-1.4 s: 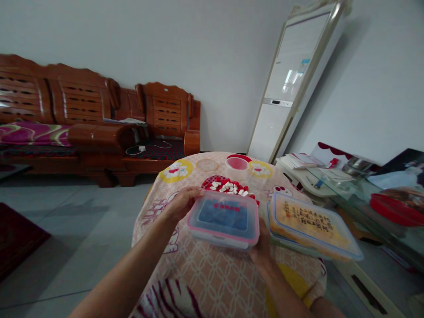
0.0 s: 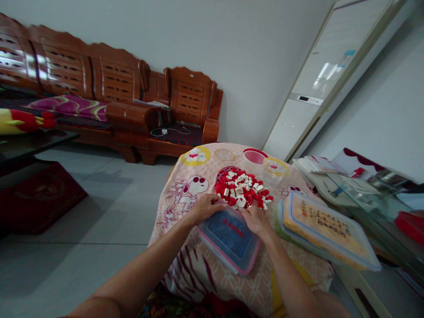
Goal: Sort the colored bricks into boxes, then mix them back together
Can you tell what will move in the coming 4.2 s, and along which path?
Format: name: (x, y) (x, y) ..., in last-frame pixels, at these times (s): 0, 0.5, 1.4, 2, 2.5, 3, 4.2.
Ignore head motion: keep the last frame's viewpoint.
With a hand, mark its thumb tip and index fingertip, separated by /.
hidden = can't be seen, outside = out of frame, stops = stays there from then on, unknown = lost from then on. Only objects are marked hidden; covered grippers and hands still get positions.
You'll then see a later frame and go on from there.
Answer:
left hand: (226, 206)/(225, 207) (227, 207)/(224, 208) (224, 206)/(222, 208) (219, 206)/(217, 208) (214, 209)/(208, 208) (232, 274)/(238, 266) (227, 254)/(225, 274)
right hand: (240, 207)/(243, 221) (239, 207)/(241, 218) (255, 239)/(258, 254) (255, 235)/(262, 251) stops

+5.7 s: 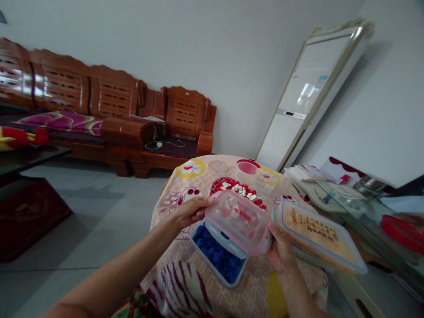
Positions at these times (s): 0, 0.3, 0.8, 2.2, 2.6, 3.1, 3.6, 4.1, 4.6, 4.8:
pink-rimmed clear lid: (238, 220) (224, 163) hidden (220, 165) (220, 165) (220, 165) (220, 165) (220, 165) hidden hidden
small clear plastic box: (220, 254) (220, 254) (220, 254) (227, 218) (233, 202) (237, 192) (244, 187) (244, 189) (230, 163) (224, 161)
bunch of blue bricks: (219, 254) (219, 254) (219, 254) (227, 219) (231, 203) (234, 195) stops
left hand: (214, 201)/(204, 209) (207, 165)/(207, 170) unknown
right hand: (269, 223)/(263, 226) (266, 221)/(256, 223) (263, 222)/(255, 225) (246, 220)/(244, 233) (248, 211)/(244, 221) (249, 210)/(249, 203) (256, 204)/(252, 209) (259, 204)/(255, 215) (253, 211)/(251, 207) (252, 214)/(248, 211)

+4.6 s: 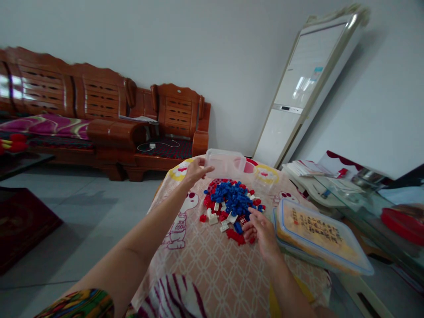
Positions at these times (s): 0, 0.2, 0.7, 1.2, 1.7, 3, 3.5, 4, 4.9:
small clear plastic box: (225, 163) (220, 161) (216, 166) stops
large clear plastic box: (318, 240) (318, 240) (318, 240) (318, 240) (318, 240) (319, 242) (311, 239) (287, 231) (228, 225)
blue-rimmed lid with calligraphy: (320, 231) (320, 231) (320, 231) (320, 231) (320, 231) (321, 233) (312, 230) (290, 222) (228, 213)
bunch of yellow bricks: (317, 236) (317, 236) (317, 236) (317, 236) (317, 236) (319, 238) (310, 234) (287, 227) (228, 218)
left hand: (214, 168)/(209, 164) (214, 167)/(208, 156) (228, 185)/(229, 179) (246, 198)/(244, 191) (239, 210)/(241, 198) (288, 214)/(277, 222) (278, 210)/(270, 216) (259, 202)/(251, 205) (199, 203)/(195, 203)
right hand: (252, 214)/(249, 209) (250, 217)/(247, 213) (245, 224)/(241, 221) (245, 227)/(240, 224) (245, 228)/(241, 224) (248, 237)/(248, 243) (249, 240)/(248, 248) (246, 242)/(244, 248) (248, 239)/(246, 246)

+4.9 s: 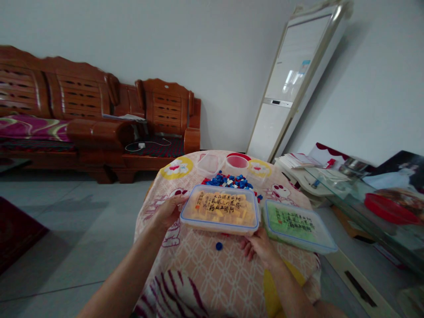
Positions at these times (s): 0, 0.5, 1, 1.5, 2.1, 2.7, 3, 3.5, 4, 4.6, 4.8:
large clear plastic box: (221, 219) (211, 230) (213, 230) (213, 230) (211, 232) (212, 234) (211, 234) (212, 232) (213, 230) (209, 231) (209, 231)
blue-rimmed lid with calligraphy: (221, 208) (211, 223) (213, 224) (213, 224) (211, 226) (211, 227) (211, 227) (212, 225) (213, 221) (213, 218) (212, 216)
bunch of yellow bricks: (221, 213) (211, 226) (213, 226) (213, 227) (211, 228) (212, 230) (211, 230) (212, 228) (213, 226) (209, 230) (209, 230)
left hand: (191, 200)/(187, 200) (184, 205)/(179, 209) (204, 190)/(196, 197) (207, 191)/(205, 192) (191, 196)/(191, 190) (175, 211)/(172, 217) (165, 209)/(164, 213) (179, 240)/(179, 230) (197, 235)/(197, 241) (188, 230)/(191, 226) (190, 216)/(194, 212)
right hand: (242, 232)/(240, 238) (249, 221)/(246, 231) (246, 224)/(254, 236) (246, 224)/(251, 235) (244, 236)/(247, 243) (246, 231)/(245, 240) (245, 228)/(242, 232) (247, 226)/(244, 229) (246, 223)/(241, 223) (251, 219)/(244, 218) (252, 220)/(245, 224)

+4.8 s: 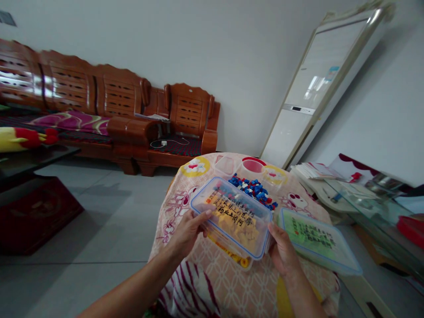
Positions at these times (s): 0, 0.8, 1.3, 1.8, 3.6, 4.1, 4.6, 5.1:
blue-rimmed lid with calligraphy: (231, 216) (207, 154) (200, 166) (197, 172) hidden (200, 164) (229, 163) (229, 160)
left hand: (212, 213)/(213, 210) (199, 165)/(199, 161) (193, 174)/(199, 169) (222, 177)/(225, 176) unknown

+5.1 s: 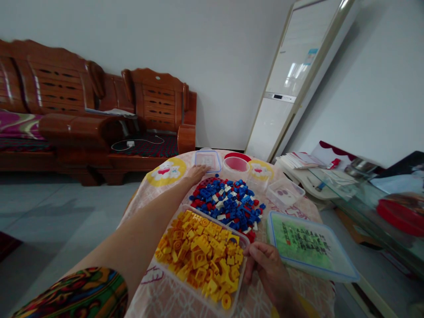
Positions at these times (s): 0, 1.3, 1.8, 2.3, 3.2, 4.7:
large clear plastic box: (202, 257) (196, 261) (198, 217) (205, 205) (231, 216) (272, 212)
bunch of yellow bricks: (202, 257) (196, 261) (201, 216) (207, 208) (228, 221) (233, 231)
left hand: (203, 173)/(210, 169) (172, 213)/(177, 213) unknown
right hand: (251, 248)/(244, 258) (248, 275)/(239, 271) (232, 251)/(230, 250) (213, 244)/(213, 242) (244, 245)/(236, 241) (286, 240)/(282, 238)

